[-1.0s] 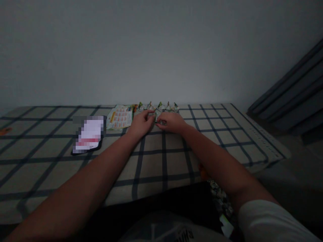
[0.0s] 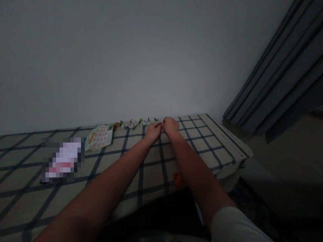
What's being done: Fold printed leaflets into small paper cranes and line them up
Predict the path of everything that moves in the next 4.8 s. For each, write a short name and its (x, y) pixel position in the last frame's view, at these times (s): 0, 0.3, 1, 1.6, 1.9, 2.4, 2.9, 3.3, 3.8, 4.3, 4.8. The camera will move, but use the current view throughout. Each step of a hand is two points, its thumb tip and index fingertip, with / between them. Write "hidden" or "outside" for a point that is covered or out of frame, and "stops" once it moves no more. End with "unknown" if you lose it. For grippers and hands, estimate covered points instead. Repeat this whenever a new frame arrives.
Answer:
printed green and white leaflet: (100, 136) (100, 136) (100, 136) (100, 136) (100, 136) (100, 136) (96, 136) (99, 135) (126, 125) (130, 125) (133, 124)
left hand: (161, 125)/(164, 124) (161, 128)/(164, 126) (152, 128)/(155, 128) (130, 130)/(133, 129) (129, 133)/(131, 133) (122, 133)/(126, 132) (115, 134)/(118, 131) (116, 133)/(118, 127) (126, 130)/(127, 118) (126, 129)/(128, 121) (124, 125)/(124, 123)
right hand: (164, 122)/(164, 123) (163, 124)/(163, 123) (158, 124)/(159, 122) (132, 130)/(134, 129) (131, 134)/(132, 135) (134, 133)/(134, 135) (133, 134)/(134, 136) (133, 134)/(134, 136) (127, 129)/(125, 133) unknown

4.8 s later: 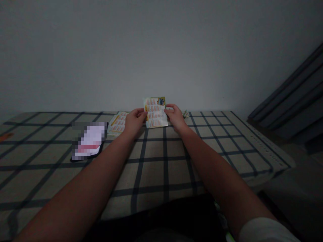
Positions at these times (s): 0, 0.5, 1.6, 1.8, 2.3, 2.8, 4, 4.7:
printed green and white leaflet: (155, 112) (155, 108) (157, 107) (156, 108) (157, 110) (156, 114) (161, 120) (161, 122)
left hand: (148, 112)/(147, 111) (148, 112)/(148, 109) (151, 110)/(150, 112) (149, 111)/(148, 111) (152, 114)/(150, 113) (156, 115)/(155, 113) (159, 120)/(158, 119) (160, 122)/(160, 120)
right hand: (164, 110)/(165, 107) (167, 113)/(162, 110) (166, 105)/(166, 105) (164, 107)/(166, 109) (166, 108)/(168, 110) (165, 111)/(164, 113) (166, 116)/(169, 123) (165, 115)/(167, 118)

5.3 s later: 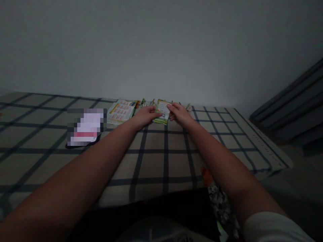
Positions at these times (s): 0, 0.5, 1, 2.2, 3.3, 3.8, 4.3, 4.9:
printed green and white leaflet: (163, 112) (163, 113) (162, 111) (162, 109) (158, 106) (161, 109) (161, 111) (161, 113)
left hand: (163, 116)/(163, 112) (164, 117)/(161, 115) (162, 110)/(159, 115) (159, 108)/(153, 115) (155, 104)/(152, 111) (158, 107)/(151, 115) (157, 107)/(156, 111) (157, 108)/(154, 114)
right hand: (165, 105)/(166, 108) (166, 108)/(168, 111) (166, 105)/(167, 109) (165, 109)/(166, 111) (164, 112)/(165, 110) (166, 109)/(166, 109) (167, 112)/(168, 112) (167, 109)/(167, 109)

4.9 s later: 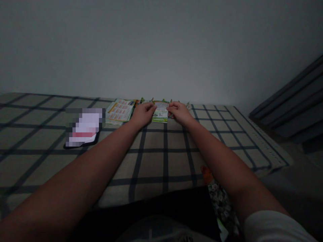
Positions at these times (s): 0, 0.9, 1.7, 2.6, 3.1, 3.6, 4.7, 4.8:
printed green and white leaflet: (160, 112) (160, 113) (162, 113) (161, 113) (160, 109) (161, 108) (160, 106) (159, 105)
left hand: (156, 107)/(153, 113) (156, 107)/(154, 113) (156, 107)/(157, 106) (155, 107)/(155, 104) (156, 107)/(156, 107) (156, 107)/(156, 108) (157, 109)/(158, 105) (157, 108)/(158, 105)

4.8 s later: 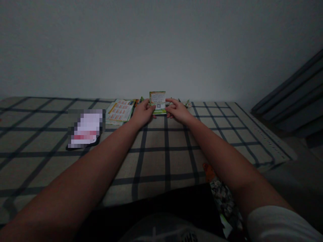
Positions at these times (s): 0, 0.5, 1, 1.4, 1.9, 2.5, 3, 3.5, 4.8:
printed green and white leaflet: (158, 104) (156, 105) (156, 106) (159, 104) (160, 106) (161, 109) stops
left hand: (157, 107)/(157, 103) (151, 102)/(150, 104) (151, 102)/(150, 101) (154, 99)/(156, 103) (162, 109)/(158, 105) (161, 111)/(158, 110) stops
right hand: (165, 109)/(163, 102) (164, 112)/(163, 102) (164, 113)/(162, 109) (163, 107)/(165, 109) (164, 105)/(167, 102) (164, 107)/(165, 108) (163, 108)/(164, 111) stops

